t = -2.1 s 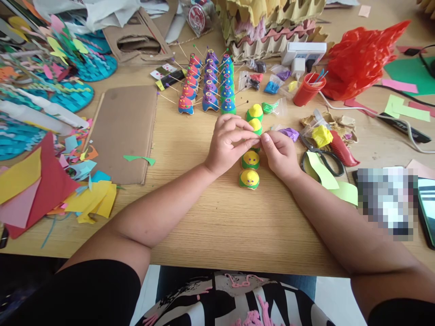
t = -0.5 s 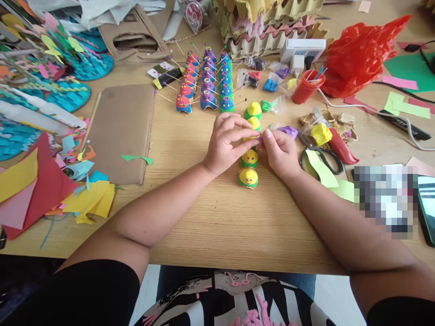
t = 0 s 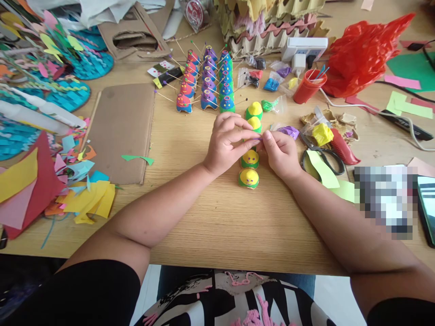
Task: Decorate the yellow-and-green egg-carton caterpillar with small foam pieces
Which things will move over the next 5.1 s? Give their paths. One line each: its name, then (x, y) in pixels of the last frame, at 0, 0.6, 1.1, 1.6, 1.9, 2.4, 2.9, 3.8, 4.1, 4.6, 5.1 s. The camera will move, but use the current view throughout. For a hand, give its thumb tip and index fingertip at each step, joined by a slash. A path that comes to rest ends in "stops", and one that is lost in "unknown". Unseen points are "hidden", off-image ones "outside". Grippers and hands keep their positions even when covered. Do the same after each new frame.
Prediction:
right hand: (264, 130)/(259, 152) (259, 135)/(257, 143) stops

